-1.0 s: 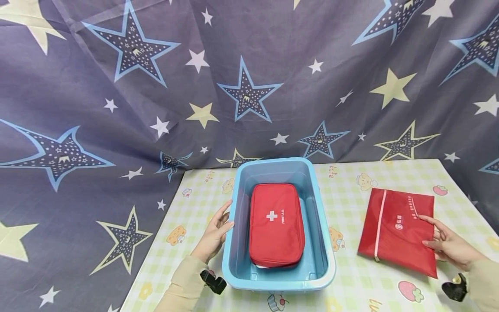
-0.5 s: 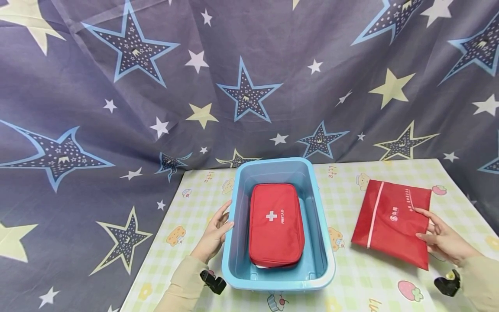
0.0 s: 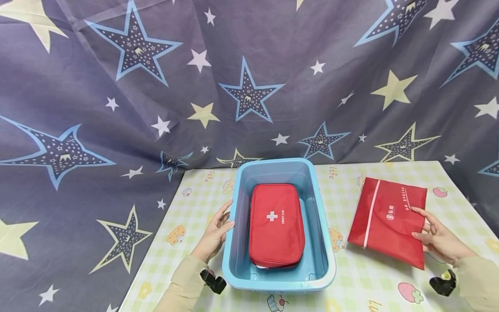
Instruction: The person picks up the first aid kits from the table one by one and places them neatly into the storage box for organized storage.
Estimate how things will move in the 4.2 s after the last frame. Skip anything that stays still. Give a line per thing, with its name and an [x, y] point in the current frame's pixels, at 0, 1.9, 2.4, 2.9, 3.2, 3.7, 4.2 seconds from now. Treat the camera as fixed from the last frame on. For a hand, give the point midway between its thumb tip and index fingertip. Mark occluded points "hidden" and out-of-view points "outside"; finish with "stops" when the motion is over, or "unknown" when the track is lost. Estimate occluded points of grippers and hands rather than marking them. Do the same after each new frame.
flat red first aid pouch with white zipper: [389, 220] hidden hidden [389, 206] [388, 204] [387, 201] [386, 199]

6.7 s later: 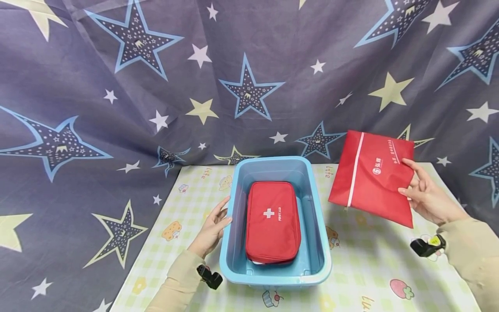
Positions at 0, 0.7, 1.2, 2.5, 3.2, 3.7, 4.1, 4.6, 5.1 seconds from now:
flat red first aid pouch with white zipper: [374, 176] [370, 171] [363, 167] [333, 159] [319, 158] [302, 160] [284, 168] [275, 179] [270, 191]
right hand: [392, 173] [389, 168] [382, 163] [353, 155] [339, 153] [322, 154] [305, 161] [295, 170] [286, 179]

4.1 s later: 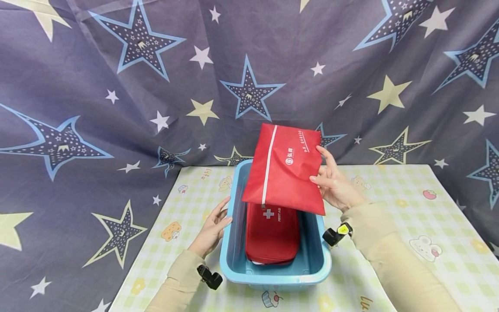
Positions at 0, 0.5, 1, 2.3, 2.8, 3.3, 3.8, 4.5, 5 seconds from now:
flat red first aid pouch with white zipper: [285, 168] [276, 179] [270, 192] [267, 213] [265, 214] stops
right hand: [305, 161] [295, 171] [287, 180] [269, 197] [270, 200] [270, 200] [274, 203] [279, 200] [282, 197]

